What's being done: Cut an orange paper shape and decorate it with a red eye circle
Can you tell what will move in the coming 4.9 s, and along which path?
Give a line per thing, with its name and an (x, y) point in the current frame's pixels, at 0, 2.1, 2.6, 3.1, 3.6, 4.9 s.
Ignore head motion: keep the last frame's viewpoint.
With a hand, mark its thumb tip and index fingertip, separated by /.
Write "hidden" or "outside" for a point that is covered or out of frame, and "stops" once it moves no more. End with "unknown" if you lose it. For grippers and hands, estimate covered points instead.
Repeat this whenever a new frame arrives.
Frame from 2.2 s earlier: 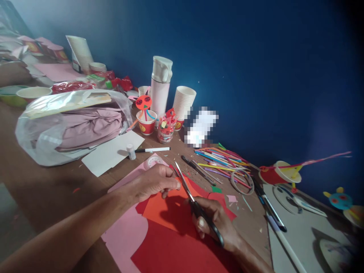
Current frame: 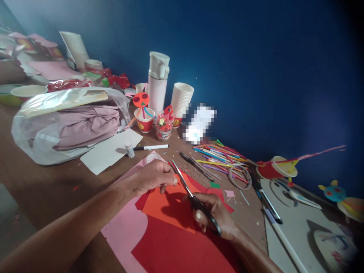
black-handled scissors: (193, 199) (178, 218) (181, 218) stops
small orange paper cutout: (177, 178) hidden (191, 191) (194, 194) (182, 185) (182, 176)
small orange paper cutout: hidden hidden (199, 191) (194, 195) (209, 179) hidden
right hand: (193, 219)/(183, 209) (188, 210)/(182, 214) (206, 189)/(198, 185) (197, 195)/(193, 196) (215, 179)/(211, 184) (168, 229)/(164, 215)

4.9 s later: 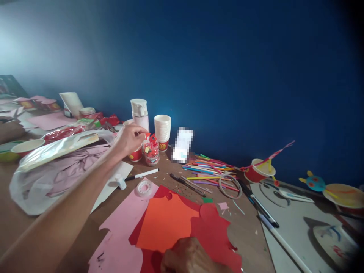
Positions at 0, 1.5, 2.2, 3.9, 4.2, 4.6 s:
red paper circle: (208, 213) (208, 213) (208, 213) (208, 213) (198, 217) (183, 223)
small orange paper cutout: (169, 196) (169, 196) hidden (224, 196) (216, 200) (212, 198)
left hand: (143, 134)/(147, 134) (154, 208)/(156, 221) (171, 201)/(173, 197) (199, 207)/(201, 200) (210, 219)/(217, 211) (208, 217)/(209, 212)
right hand: (162, 257)/(158, 242) (174, 231)/(170, 238) (193, 228)/(185, 234) (228, 192)/(226, 195) (221, 196)/(219, 200) (215, 196)/(215, 204)

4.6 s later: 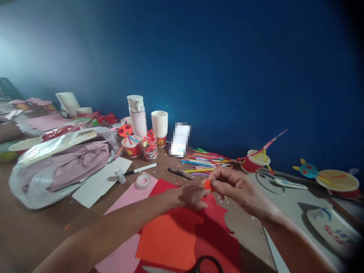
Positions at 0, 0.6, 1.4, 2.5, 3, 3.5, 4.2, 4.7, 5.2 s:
red paper circle: (182, 213) (163, 223) (171, 227) stops
small orange paper cutout: (207, 184) (195, 188) (166, 211) (168, 219) stops
small orange paper cutout: hidden hidden (175, 212) (176, 218) stops
left hand: (207, 209)/(208, 203) (169, 206)/(168, 209) (165, 210)/(165, 218) (175, 258)/(177, 237) outside/(177, 251) (175, 263)/(177, 251) (173, 260)/(174, 243) (174, 261)/(175, 244) (174, 262)/(173, 247)
right hand: (211, 183)/(211, 190) (199, 187)/(199, 191) (178, 209)/(175, 215) (181, 216)/(176, 214) (179, 218)/(175, 219) (180, 222)/(175, 219) (176, 225)/(177, 224) (184, 215)/(183, 219) (182, 228)/(178, 223)

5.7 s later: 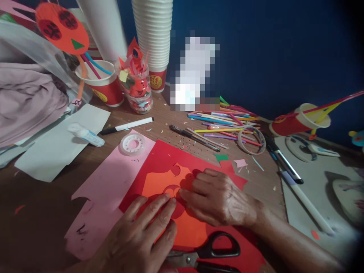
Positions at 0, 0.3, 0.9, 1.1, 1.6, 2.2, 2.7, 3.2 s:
left hand: (184, 262)/(177, 224) (182, 259)/(176, 223) (181, 259)/(175, 224) (183, 258)/(176, 222) (185, 255)/(176, 224) (183, 250)/(179, 221) (182, 257)/(180, 224) (184, 260)/(180, 228)
right hand: (188, 206)/(183, 197) (186, 208)/(182, 196) (188, 207)/(189, 201) (188, 207)/(188, 200) (189, 207)/(189, 202) (199, 176)/(188, 173) (186, 210)/(190, 208) (186, 211)/(192, 209)

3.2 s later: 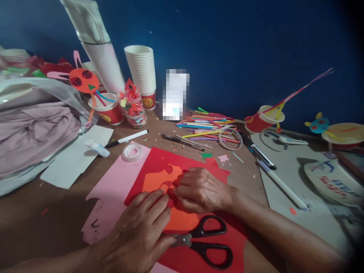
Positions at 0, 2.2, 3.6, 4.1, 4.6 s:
small orange paper cutout: (164, 188) hidden hidden hidden (153, 179)
left hand: (175, 231)/(173, 212) (176, 224)/(175, 209) (165, 210)/(167, 210) unknown
right hand: (177, 199)/(183, 199) outside (185, 190)/(179, 194) (169, 192)/(180, 191) (176, 222)/(178, 216)

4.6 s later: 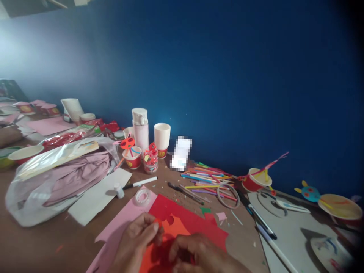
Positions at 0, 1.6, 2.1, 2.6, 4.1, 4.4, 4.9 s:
black-handled scissors: hidden hidden hidden (185, 265) (188, 237) stops
white marker with black cap: (141, 182) (141, 182) (141, 182) (141, 182) (140, 183) (168, 190) (178, 212)
small orange paper cutout: (159, 225) (137, 208) (158, 195) (152, 197) (147, 235) hidden hidden
left hand: (158, 218)/(155, 228) (137, 206)/(136, 210) (158, 195)/(154, 196) (154, 198)/(149, 198) (145, 234)/(143, 237) (152, 243)/(152, 251) (169, 248)/(166, 259)

